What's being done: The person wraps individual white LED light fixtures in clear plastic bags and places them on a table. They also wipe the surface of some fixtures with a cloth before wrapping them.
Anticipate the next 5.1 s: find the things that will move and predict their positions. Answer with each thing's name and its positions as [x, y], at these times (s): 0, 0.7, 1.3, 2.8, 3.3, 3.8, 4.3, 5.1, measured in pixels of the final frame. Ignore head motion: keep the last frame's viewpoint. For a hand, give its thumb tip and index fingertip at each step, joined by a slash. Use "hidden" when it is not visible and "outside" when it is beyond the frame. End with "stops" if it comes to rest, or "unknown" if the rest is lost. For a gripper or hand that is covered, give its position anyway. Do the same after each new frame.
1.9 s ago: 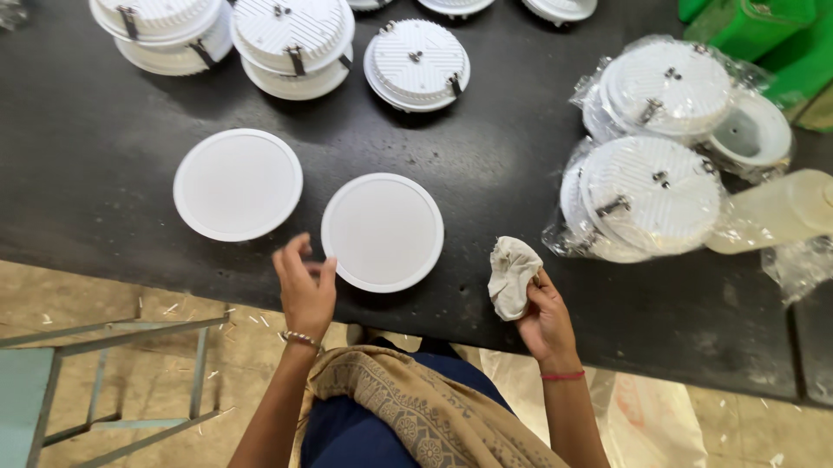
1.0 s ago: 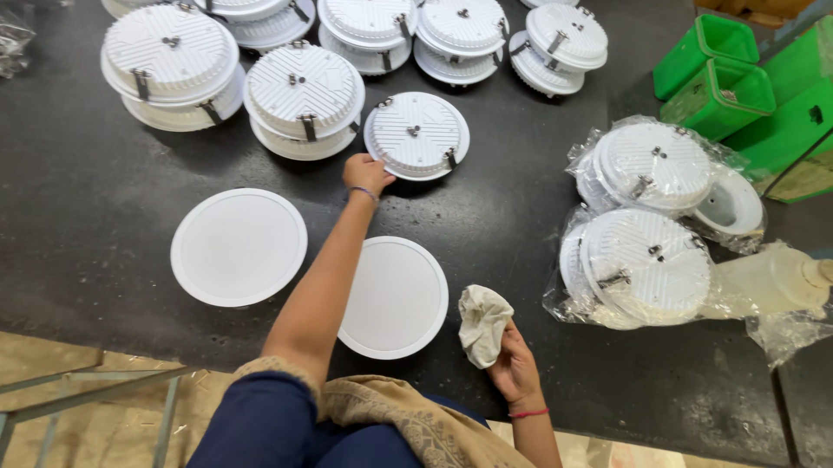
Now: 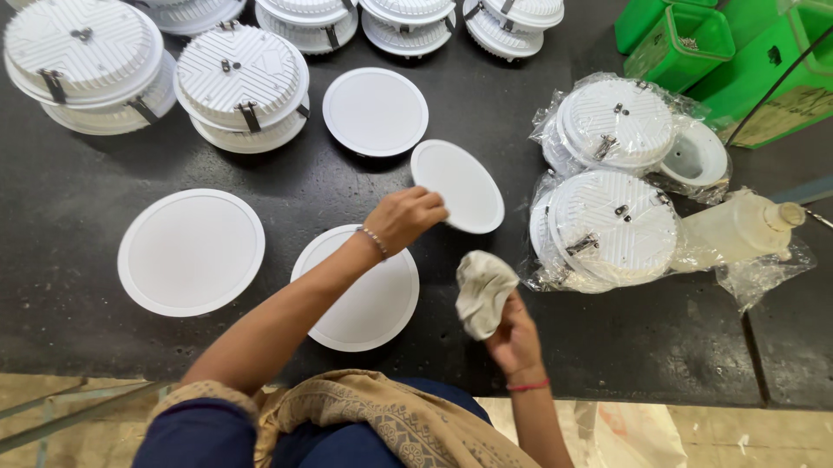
off-white wiping cloth: [483, 294] [419, 208] [493, 177] [419, 192] [400, 176] [347, 109] [412, 174] [724, 354]
small round white LED fixture: [457, 186] [449, 191] [445, 194] [471, 176] stops
small round white LED fixture: [375, 112] [375, 112] [375, 112] [375, 112] [351, 136] [358, 148] [368, 148] [333, 142]
left hand: [429, 208]/[437, 207] [405, 215]/[404, 176] [408, 216]/[405, 179] [365, 147]/[341, 126] [367, 176]/[343, 143] [364, 198]/[340, 162] [363, 192]/[338, 153] [291, 271]/[270, 237]
right hand: [499, 300]/[493, 274] [428, 229]/[408, 205] [470, 194]/[477, 164] [448, 219]/[426, 194] [420, 194]/[399, 172] [368, 137]/[343, 112] [415, 199]/[410, 167] [701, 355]/[718, 326]

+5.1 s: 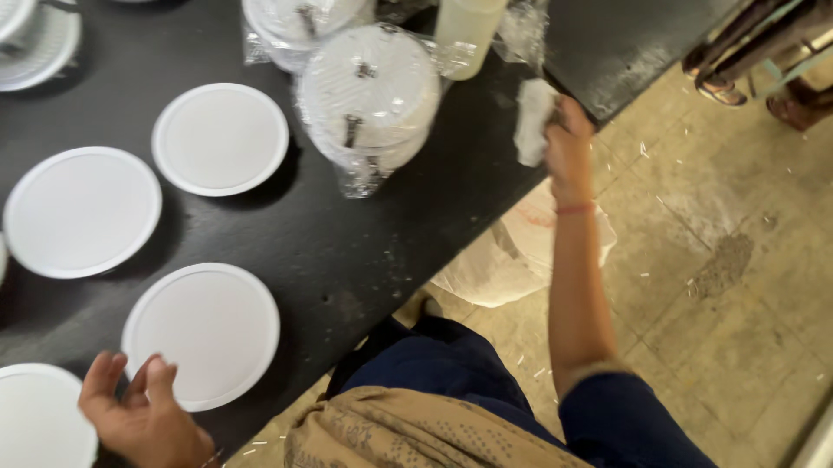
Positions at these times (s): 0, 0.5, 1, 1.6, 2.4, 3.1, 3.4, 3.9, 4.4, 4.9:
off-white wiping cloth: [534, 121] [444, 99] stops
clear plastic bag: hidden hidden hidden hidden hidden [550, 239] [509, 215] [468, 193] [464, 196] [487, 193]
white woven sack with orange print: [521, 247] [521, 247] [537, 237] [572, 293] [553, 248] [555, 270] [535, 268] [538, 244] [413, 345] [413, 345]
left hand: [160, 365]/[106, 360] [347, 294]/[319, 271] [504, 277]/[500, 255] [504, 270]/[525, 264] [495, 251]/[508, 216] [516, 204]/[521, 198] [467, 182]/[482, 185] [443, 204]/[433, 167] [429, 177]/[420, 169] [551, 298]/[565, 278]
right hand: [542, 128]/[536, 95] [550, 151]/[548, 142] [512, 298]/[502, 295] [527, 353]/[514, 341] [563, 235]/[570, 228] [600, 235]/[595, 223] [522, 314]/[520, 305] [546, 265]/[533, 245] [599, 185]/[587, 182] [433, 156]/[468, 83]

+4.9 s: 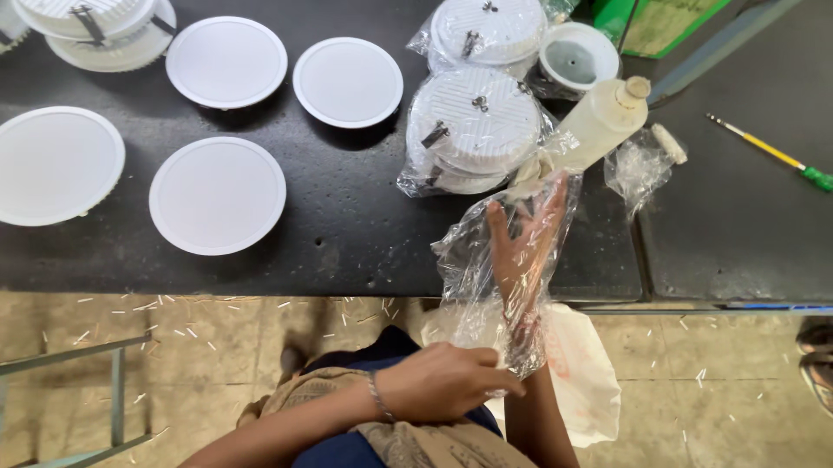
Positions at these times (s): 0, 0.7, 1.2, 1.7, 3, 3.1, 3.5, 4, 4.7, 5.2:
large round white LED fixture: [55, 165] [55, 165] [55, 165] [55, 165] [55, 165] [55, 165] [55, 165] [62, 151] [120, 198] [120, 203]
clear plastic bag: [505, 266] [326, 304] [93, 317] outside outside [6, 181] outside outside outside outside
left hand: [489, 398]/[515, 391] [239, 301]/[227, 297] outside outside [1, 155]/outside outside outside [79, 199]/outside [37, 208]/[4, 196] outside
right hand: [486, 204]/[559, 174] [289, 330]/[279, 248] [153, 329]/[108, 246] outside [69, 170]/[108, 144] [35, 209]/[68, 177] [33, 240]/[38, 231] [151, 204]/[129, 173] [211, 166]/[202, 168] [212, 174]/[203, 176]

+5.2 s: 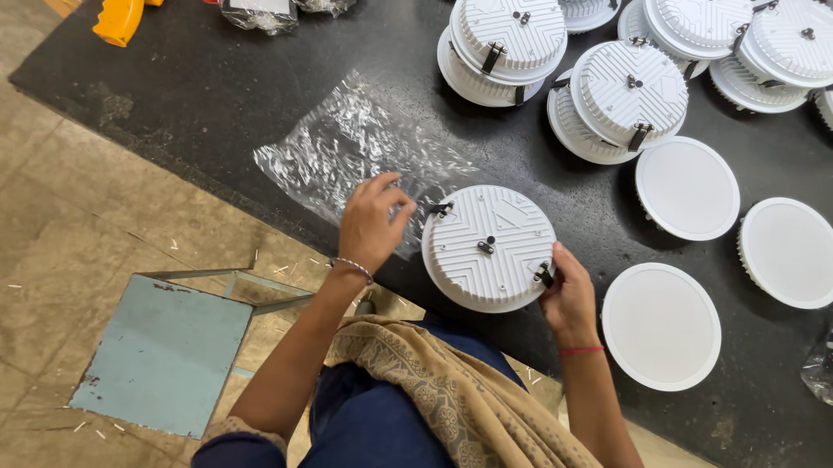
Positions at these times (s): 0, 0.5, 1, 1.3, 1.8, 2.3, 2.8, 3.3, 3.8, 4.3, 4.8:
large round white LED fixture: [489, 247] [459, 240] [438, 201] [434, 192] [436, 182] [458, 264] [460, 270] [470, 274] [471, 262] [467, 273] [481, 277]
clear plastic bag: [364, 159] [367, 195] [437, 216] [437, 216] [449, 203] [493, 225] [491, 255] [480, 251] [482, 245] [474, 260] [489, 269]
left hand: [412, 208]/[405, 208] [465, 227]/[459, 224] [453, 291]/[454, 246] [387, 247]/[412, 198] [441, 216]/[458, 193] [450, 237]/[457, 214] [474, 237]/[473, 227] [483, 223]/[478, 209] [510, 295]/[499, 241] [487, 247]/[499, 206] [461, 256]/[487, 249]
right hand: [559, 247]/[542, 240] [529, 236]/[513, 231] [495, 222]/[491, 220] [488, 216]/[483, 209] [496, 225]/[483, 217] [529, 236]/[514, 220] [492, 258]/[483, 238] [484, 256]/[476, 235] [490, 265]/[482, 241] [488, 257]/[484, 240] [497, 257]/[486, 240]

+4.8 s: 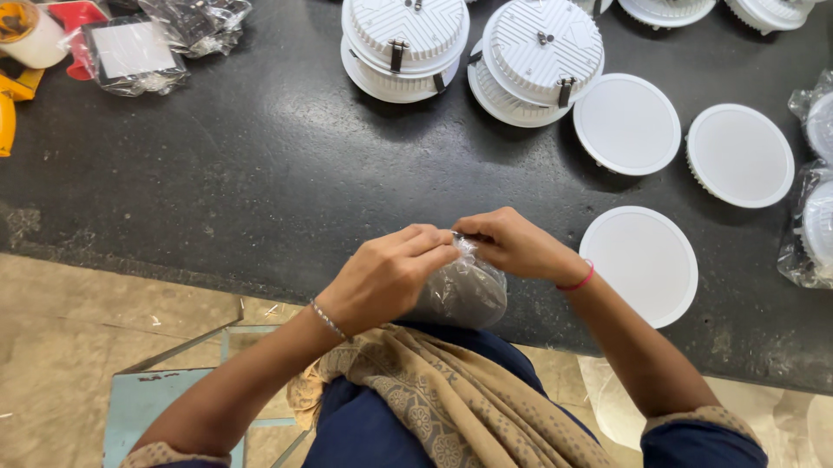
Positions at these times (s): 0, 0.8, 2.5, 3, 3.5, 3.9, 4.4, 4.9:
small round white LED fixture: [739, 156] [739, 156] [389, 204] hidden hidden hidden hidden hidden
large round white LED fixture: [449, 289] [510, 245] [765, 150] [753, 158] stops
clear plastic bag: [453, 279] [513, 243] [757, 152] [749, 161] stops
white woven sack with orange print: [677, 409] [677, 409] [677, 409] [677, 409] [677, 409] outside outside outside
left hand: [428, 264]/[452, 250] [441, 230]/[438, 177] [337, 239]/[334, 237] unknown
right hand: [466, 249]/[451, 235] [531, 230]/[529, 218] [733, 174]/[727, 171] [715, 339]/[711, 329] [758, 421]/[776, 419] [725, 424]/[725, 405] outside/[641, 455] [674, 454]/[655, 452]

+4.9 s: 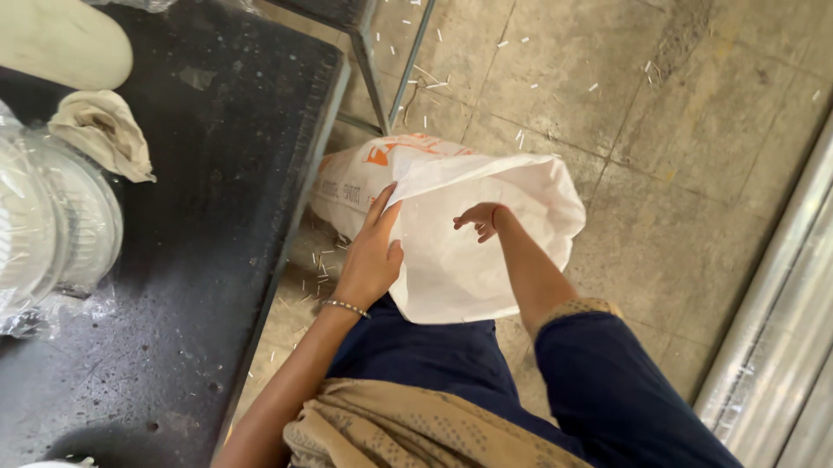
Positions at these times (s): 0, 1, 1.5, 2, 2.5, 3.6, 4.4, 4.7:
clear plastic bag: hidden [453, 151] [441, 139] [278, 183] [262, 211] [169, 344] outside outside
white woven sack with orange print: [456, 227] [411, 200] [386, 216] [410, 194] [408, 165] [351, 291] [351, 291] hidden
left hand: [395, 243]/[399, 193] [393, 196]/[350, 148] [390, 195]/[357, 148] [230, 244]/[209, 239] [213, 293]/[199, 284] [174, 420]/[174, 396] outside outside
right hand: [444, 223]/[447, 228] [466, 152]/[476, 141] [489, 78]/[501, 57] [453, 205]/[431, 173] [433, 184]/[419, 167] [327, 345]/[274, 314] outside outside

